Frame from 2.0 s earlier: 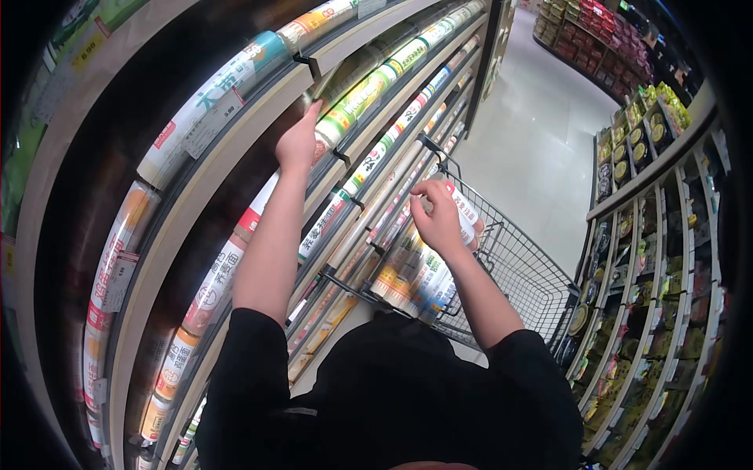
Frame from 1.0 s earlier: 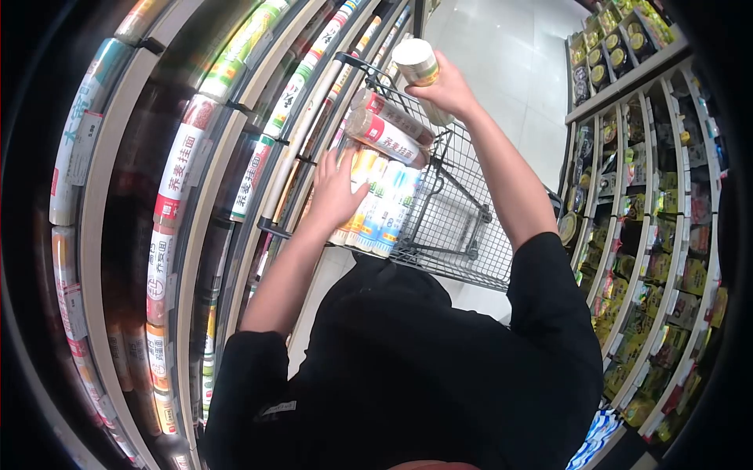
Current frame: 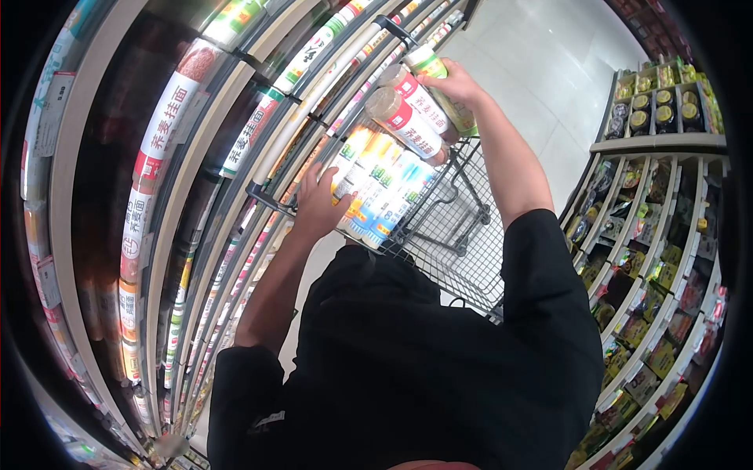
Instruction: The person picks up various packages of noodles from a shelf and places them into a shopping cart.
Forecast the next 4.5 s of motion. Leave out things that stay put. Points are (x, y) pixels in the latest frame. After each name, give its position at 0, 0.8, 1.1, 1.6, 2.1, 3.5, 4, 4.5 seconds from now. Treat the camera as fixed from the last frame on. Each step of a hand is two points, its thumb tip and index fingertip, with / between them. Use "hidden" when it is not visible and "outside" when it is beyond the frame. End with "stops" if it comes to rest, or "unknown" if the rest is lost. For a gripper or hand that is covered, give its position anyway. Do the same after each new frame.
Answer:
green and yellow noodle package: (444, 89) (422, 82) (417, 83) (441, 105) stops
wire shopping cart: (429, 200) (429, 200) (429, 200) (429, 200) (432, 206) (351, 309) (337, 327) (326, 338)
left hand: (350, 197)/(333, 169) (351, 203)/(331, 170) (351, 205)/(330, 173) (313, 206)/(300, 186) (325, 213)/(297, 188) (271, 294)/(246, 264) (260, 313)/(236, 285) (255, 323)/(232, 295)
right hand: (417, 80)/(434, 63) (425, 86)/(441, 69) (424, 91)/(443, 70) (480, 156)/(482, 157) (423, 265)/(425, 269) (373, 327)/(381, 326) (358, 340)/(366, 340) (354, 347)/(363, 345)

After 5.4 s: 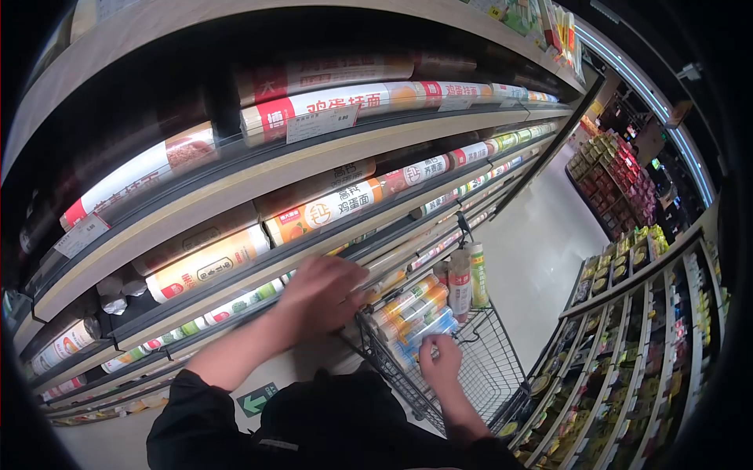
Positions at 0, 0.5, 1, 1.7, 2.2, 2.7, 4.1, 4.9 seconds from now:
red and white egg noodle package: (332, 107) (329, 101) (393, 252) (431, 347) (428, 349) (439, 341) (439, 341) hidden
red and white egg noodle package: (326, 74) (326, 74) (326, 74) (326, 74) (326, 74) (326, 74) (422, 303) (430, 341)
left hand: (356, 299)/(362, 276) (255, 100)/(220, 93) unknown
right hand: (427, 342)/(428, 343) (397, 64)/(412, 60) unknown

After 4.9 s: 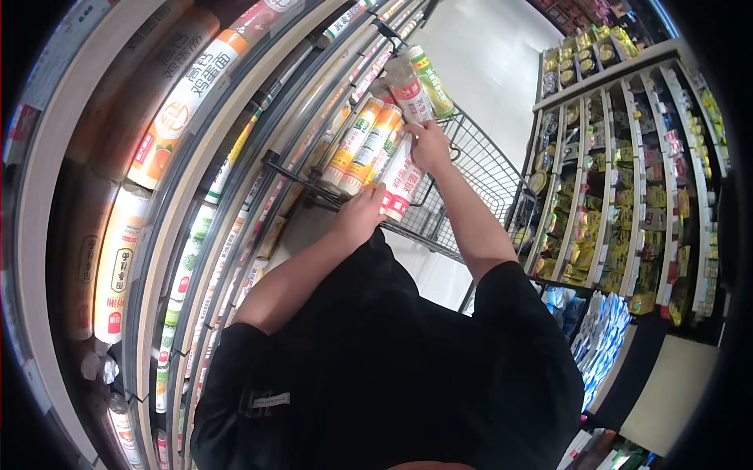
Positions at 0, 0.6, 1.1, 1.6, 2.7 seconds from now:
red and white egg noodle package: hidden (132, 2) (132, 2) outside (129, 52)
left hand: (383, 218)/(382, 189) (376, 215)/(383, 187) (152, 174)/(118, 131) unknown
right hand: (417, 142)/(408, 128) (400, 143)/(414, 126) outside unknown

